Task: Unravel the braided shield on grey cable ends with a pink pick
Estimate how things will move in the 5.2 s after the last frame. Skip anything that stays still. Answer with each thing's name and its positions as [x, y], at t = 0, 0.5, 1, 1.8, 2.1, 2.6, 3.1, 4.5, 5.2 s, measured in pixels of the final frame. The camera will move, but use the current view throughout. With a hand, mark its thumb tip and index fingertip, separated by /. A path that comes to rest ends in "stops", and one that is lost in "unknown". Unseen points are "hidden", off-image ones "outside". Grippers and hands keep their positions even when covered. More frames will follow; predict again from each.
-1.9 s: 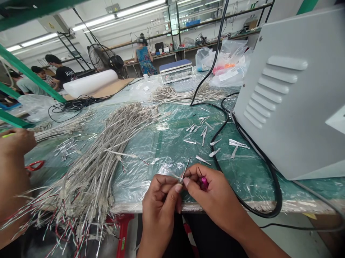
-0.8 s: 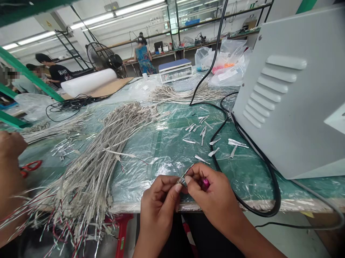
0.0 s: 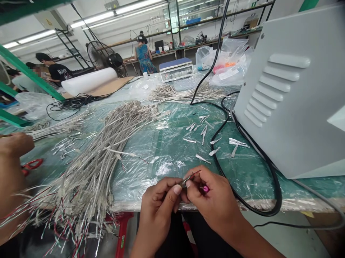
pink pick: [205, 188] [212, 182] [204, 183] [205, 185] [207, 184] [214, 175] [209, 176] [183, 173] [168, 145]
grey braided cable: [182, 184] [179, 183] [177, 185] [180, 181] [181, 181] [181, 198] hidden [59, 181] hidden
left hand: [179, 186]/[185, 188] [182, 185]/[177, 185] [180, 185]/[177, 183] [183, 184]/[179, 183] [182, 185]/[180, 185] [180, 217]/[179, 208] unknown
right hand: [191, 183]/[186, 184] [193, 171]/[185, 165] [185, 179]/[183, 183] [189, 183]/[184, 182] [189, 175]/[187, 179] [195, 168]/[194, 164] [191, 173]/[194, 178] [174, 173]/[178, 181] [169, 149]/[169, 148]

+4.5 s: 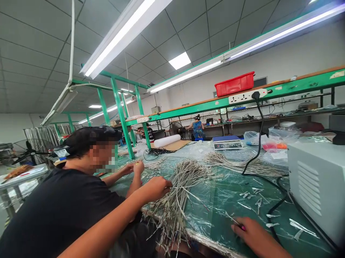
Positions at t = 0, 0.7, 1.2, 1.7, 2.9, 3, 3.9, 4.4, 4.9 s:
pink pick: [241, 226] [226, 200] hidden hidden hidden hidden [242, 192] [239, 196] [242, 195]
grey braided cable: hidden hidden [238, 160] [228, 138] [249, 201] [245, 203] [227, 197] [225, 201] [231, 206]
left hand: [171, 191]/[173, 185] [224, 169]/[223, 165] [239, 159]/[238, 156] [230, 129]/[226, 126] [202, 160]/[206, 171] unknown
right hand: [234, 222]/[237, 233] [227, 202]/[227, 203] [226, 201]/[225, 203] [226, 197]/[226, 199] [246, 174]/[238, 180] [247, 174]/[240, 180] [235, 180]/[228, 191] [223, 192]/[223, 198] [227, 197]/[230, 203]

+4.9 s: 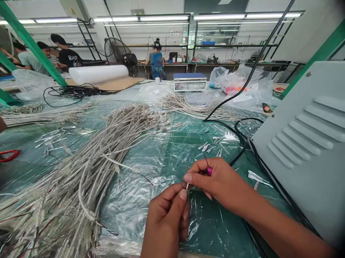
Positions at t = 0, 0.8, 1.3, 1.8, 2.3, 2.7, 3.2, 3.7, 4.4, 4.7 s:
pink pick: [209, 170] [206, 174] [205, 174] [203, 170] [203, 198] [211, 171] [216, 187] [216, 196] [214, 194] [210, 189]
grey braided cable: [187, 192] [179, 192] [180, 193] [181, 191] [169, 187] stops
right hand: [181, 178]/[186, 185] [178, 177]/[169, 182] [179, 178]/[170, 184] [184, 166]/[175, 164] [184, 170]/[178, 153] [193, 159]/[188, 150] [183, 178]/[177, 180] [182, 179]/[174, 192] [182, 177]/[181, 195] [183, 174]/[181, 191]

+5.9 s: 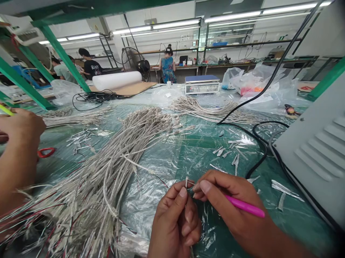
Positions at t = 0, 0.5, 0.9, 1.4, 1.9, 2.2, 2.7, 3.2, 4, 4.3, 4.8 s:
grey braided cable: [187, 191] [191, 193] [189, 193] [188, 193] [188, 193] [186, 194] [186, 200] stops
left hand: [186, 188]/[191, 186] [192, 190]/[195, 187] [190, 189]/[194, 186] [187, 189]/[192, 192] [187, 188]/[191, 195] [187, 188]/[190, 195] [186, 189]/[188, 196] [187, 189]/[188, 195] [187, 190]/[191, 194] stops
right hand: [201, 181]/[198, 199] [202, 179]/[202, 199] [203, 183]/[204, 201] [204, 181]/[209, 206] [204, 180]/[210, 206] [203, 180]/[209, 204] [201, 184]/[212, 210] [202, 185]/[215, 212] [205, 178]/[203, 200] [203, 181]/[203, 206] [201, 182]/[204, 206]

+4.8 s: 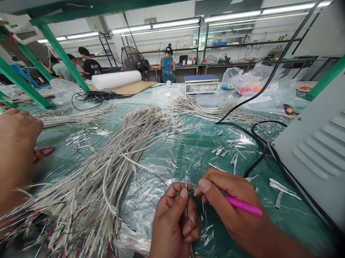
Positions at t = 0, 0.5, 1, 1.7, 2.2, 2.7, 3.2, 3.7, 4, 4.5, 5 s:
pink pick: [235, 202] [234, 194] [236, 205] [231, 205] [238, 203] [234, 206] [233, 206] [231, 207] [230, 204] [236, 205] [242, 200]
left hand: [188, 188]/[190, 191] [186, 187]/[189, 193] [187, 188]/[187, 195] [187, 187]/[188, 195] [183, 187]/[185, 194] [185, 188]/[185, 196] [185, 188]/[186, 196] [187, 187]/[186, 195] [189, 188]/[189, 195] [193, 188]/[194, 195] [194, 188]/[194, 193]
right hand: [199, 180]/[202, 204] [204, 173]/[204, 195] [201, 182]/[202, 206] [198, 185]/[206, 209] [204, 179]/[203, 196] [198, 185]/[207, 209] [198, 185]/[207, 210] [196, 189]/[202, 213] [197, 185]/[203, 208] [200, 185]/[208, 211] [206, 178]/[212, 201]

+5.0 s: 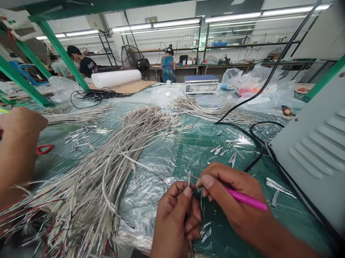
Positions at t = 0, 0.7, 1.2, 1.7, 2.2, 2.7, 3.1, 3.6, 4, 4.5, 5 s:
pink pick: [239, 196] [233, 202] [229, 202] [234, 203] [232, 201] [233, 203] [231, 201] [241, 202] [234, 203] [234, 203] [233, 197]
right hand: [204, 175]/[209, 198] [199, 181]/[208, 204] [198, 179]/[208, 202] [199, 182]/[209, 205] [199, 180]/[207, 204] [200, 183]/[206, 208] [199, 180]/[207, 205] [205, 177]/[206, 198] [199, 181]/[211, 207] [199, 182]/[210, 207] [200, 177]/[208, 199]

